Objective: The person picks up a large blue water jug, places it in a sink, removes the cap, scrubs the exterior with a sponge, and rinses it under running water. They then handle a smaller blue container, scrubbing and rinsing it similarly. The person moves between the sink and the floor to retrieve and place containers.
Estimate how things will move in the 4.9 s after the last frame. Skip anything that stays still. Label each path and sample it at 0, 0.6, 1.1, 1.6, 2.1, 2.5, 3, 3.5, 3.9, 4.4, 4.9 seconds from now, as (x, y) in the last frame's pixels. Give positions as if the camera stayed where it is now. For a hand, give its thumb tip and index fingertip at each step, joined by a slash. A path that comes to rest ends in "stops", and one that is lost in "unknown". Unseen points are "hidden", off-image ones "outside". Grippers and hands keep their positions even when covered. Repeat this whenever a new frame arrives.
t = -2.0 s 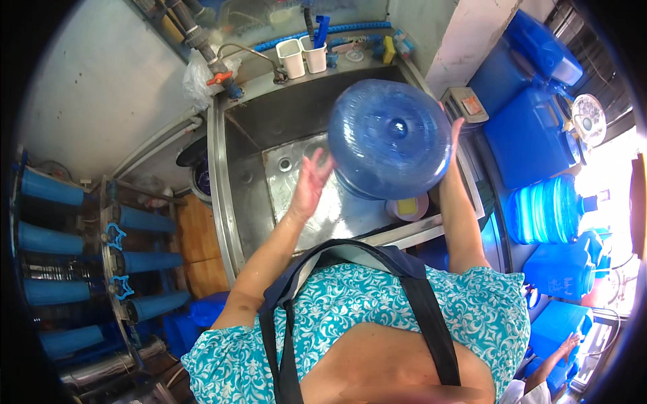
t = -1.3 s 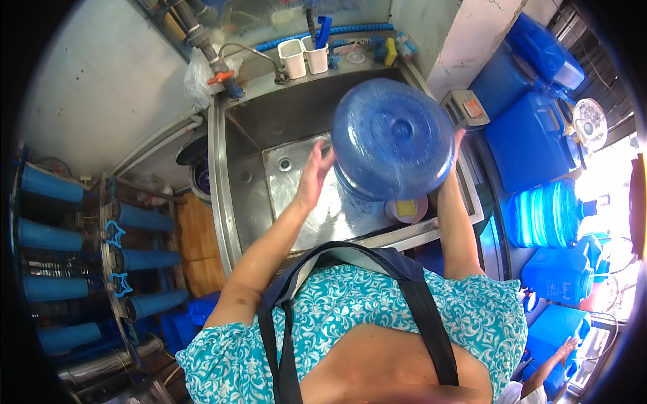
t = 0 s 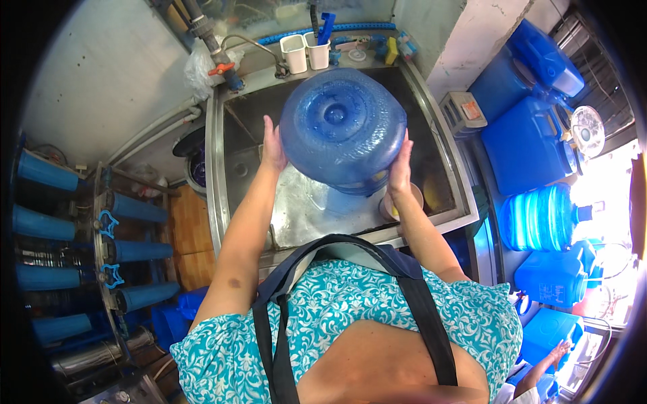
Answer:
large translucent blue water jug: (343, 131) (385, 126) (364, 145) (376, 121) (346, 127) (348, 124) (347, 120) (374, 123) (405, 87) (361, 120) (312, 128)
small metal valve lever: (346, 45) (346, 45) (346, 45) (346, 45) (346, 45) (357, 37) (369, 29) (363, 30) hidden hidden hidden
left hand: (267, 115)/(299, 113) (306, 125)/(322, 127) (272, 154)/(304, 158) (302, 105)/(317, 113) (296, 139)/(287, 133) (305, 143)/(295, 127) (299, 136)/(295, 122) (312, 124)/(334, 127) (301, 94)/(312, 93) (279, 146)/(302, 134) (238, 167)/(265, 149)
right hand: (414, 141)/(400, 123) (455, 114)/(424, 105) (437, 127)/(407, 125) (444, 122)/(422, 114) (405, 88)/(393, 100) (351, 62)/(344, 49) (369, 29)/(379, 29) (405, 133)/(397, 134) (471, 116)/(452, 104) (419, 142)/(404, 133) (400, 137)/(369, 127)

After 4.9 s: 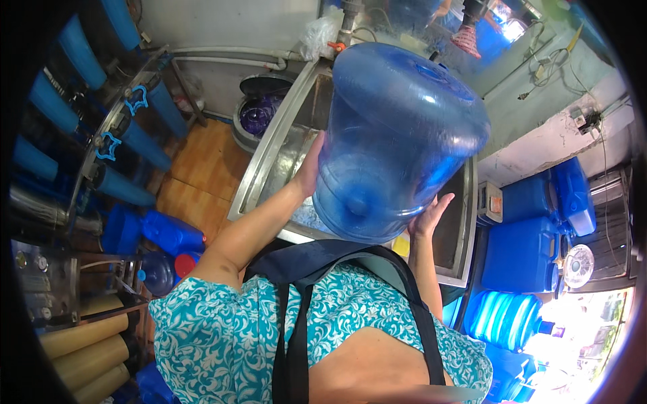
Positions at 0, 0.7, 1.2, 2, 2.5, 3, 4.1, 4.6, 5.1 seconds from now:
large translucent blue water jug: (394, 141) (393, 136) (400, 140) (414, 147) (416, 190) (349, 202) (216, 306) (130, 343) (157, 355)
left hand: (323, 129)/(348, 132) (315, 123)/(338, 127) (311, 119)/(338, 123) (305, 133)/(335, 126) (292, 125)/(323, 104) (246, 120)/(299, 88) outside/(86, 309) (95, 344)/(72, 332) (159, 354)/(152, 371)
right hand: (449, 189)/(428, 169) (442, 191)/(429, 171) (437, 199)/(430, 183) (446, 200)/(435, 180) (454, 203)/(441, 173) (453, 192)/(438, 119) (297, 310)/(359, 224) (199, 225)/(186, 206) (225, 264)/(218, 257)

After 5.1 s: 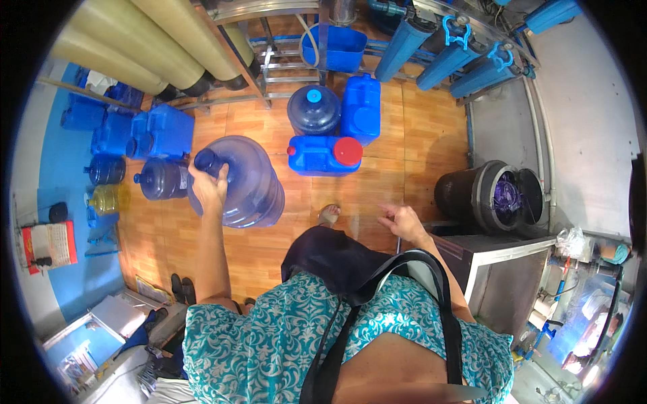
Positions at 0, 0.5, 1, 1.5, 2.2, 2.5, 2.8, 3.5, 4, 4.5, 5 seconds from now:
large translucent blue water jug: (237, 182) (231, 151) (252, 125) (261, 118) stops
small clear plastic cap: hidden hidden hidden hidden hidden (527, 339) (527, 339) (519, 337) (523, 321) (520, 335) (517, 326)
left hand: (226, 165)/(193, 159) (227, 148)/(207, 137) (246, 127)/(231, 128) (255, 117)/(236, 120) (397, 218)/(409, 181) (475, 199)/(485, 157) (501, 267)/(520, 257) (546, 247)/(557, 247) (526, 298)/(514, 303) (520, 309)/(508, 323) (534, 293)/(529, 286)
right hand: (381, 220)/(381, 206) (375, 227)/(376, 217) (377, 234)/(379, 226) (368, 246)/(370, 239) (422, 241)/(431, 233) (476, 304)/(484, 302) (491, 323)/(505, 328) (508, 328)/(513, 330) (512, 308)/(515, 306) (498, 323)/(506, 321) (514, 317)/(514, 303)

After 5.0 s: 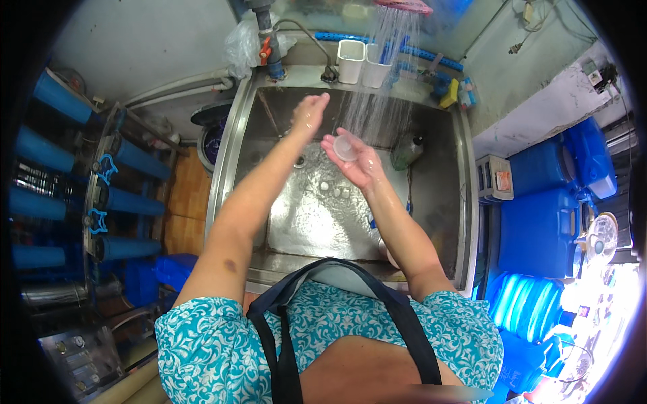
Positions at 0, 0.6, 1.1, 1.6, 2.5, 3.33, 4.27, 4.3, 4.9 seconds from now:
small clear plastic cap: (345, 147) (372, 152) hidden hidden hidden (289, 201) (195, 392) stops
left hand: (324, 96)/(321, 101) (255, 45)/(269, 58) (282, 59)/(267, 62) (450, 76)/(447, 62) (432, 103)/(427, 89) (270, 260)/(257, 239) (210, 368)/(189, 373) (210, 369)/(189, 375) (207, 377)/(205, 384)
right hand: (355, 131)/(337, 130) (376, 138)/(362, 132) (382, 191)/(388, 190) (377, 197)/(379, 194) (379, 192)/(386, 186) (302, 195)/(297, 182) (193, 363)/(201, 356) (194, 364)/(202, 357) (222, 272)/(217, 267)

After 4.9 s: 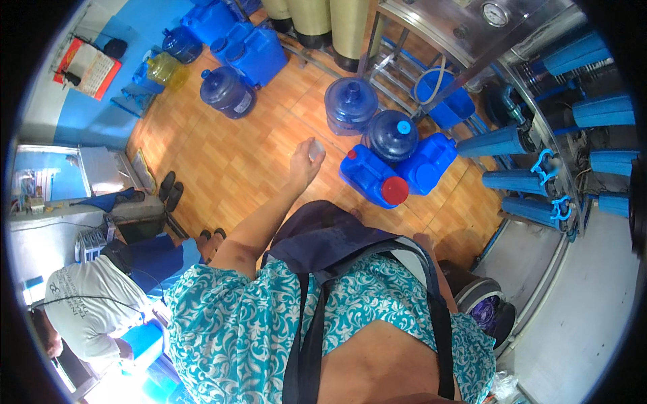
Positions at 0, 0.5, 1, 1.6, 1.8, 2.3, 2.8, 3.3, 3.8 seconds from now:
large translucent blue water jug: (351, 106) (351, 106) (351, 106) (351, 106) (351, 106) (349, 104) (345, 106) (325, 100) (323, 103)
small clear plastic cap: (316, 149) (337, 96) (354, 87) (352, 89) (354, 87) hidden hidden hidden hidden
left hand: (321, 153)/(311, 137) (339, 106)/(335, 90) (352, 97)/(356, 88) (349, 96)/(350, 85) (352, 95)/(355, 84) (352, 102)/(355, 87) (341, 102)/(345, 90) (325, 95)/(323, 85) (321, 99)/(321, 93)
right hand: (410, 246)/(415, 240) (412, 217)/(415, 222) (361, 190)/(364, 191) (345, 194)/(347, 195) (340, 204)/(343, 206) (343, 205)/(345, 207) (343, 198)/(345, 198) (363, 169)/(370, 163) (394, 135)/(414, 125)

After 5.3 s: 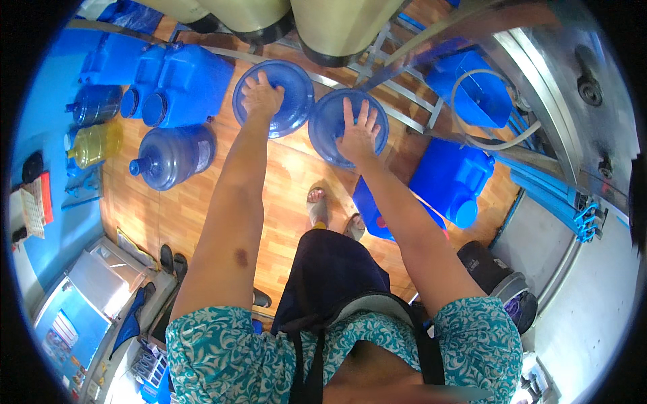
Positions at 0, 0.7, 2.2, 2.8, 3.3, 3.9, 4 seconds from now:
blue jerrycan with red spout cap: (382, 212) (382, 212) (280, 200) (271, 176) (275, 167) stops
blue jerrycan with blue lid: (452, 182) (454, 179) (359, 218) (321, 204) (328, 200) (323, 192) (319, 190)
round red lid: (434, 241) (434, 241) (287, 249) (261, 220) (260, 227) (254, 220) (248, 218)
left hand: (273, 89)/(259, 74) (336, 175)/(334, 177) (279, 203)/(262, 188) (272, 178)/(260, 158) (255, 196)/(229, 190) (251, 212)/(238, 208) (246, 211)/(234, 206)
right hand: (347, 137)/(349, 101) (439, 192)/(450, 183) (363, 232)/(360, 224) (313, 213)/(311, 205) (329, 228)/(356, 220) (317, 197)/(324, 192) (313, 195)/(321, 190)

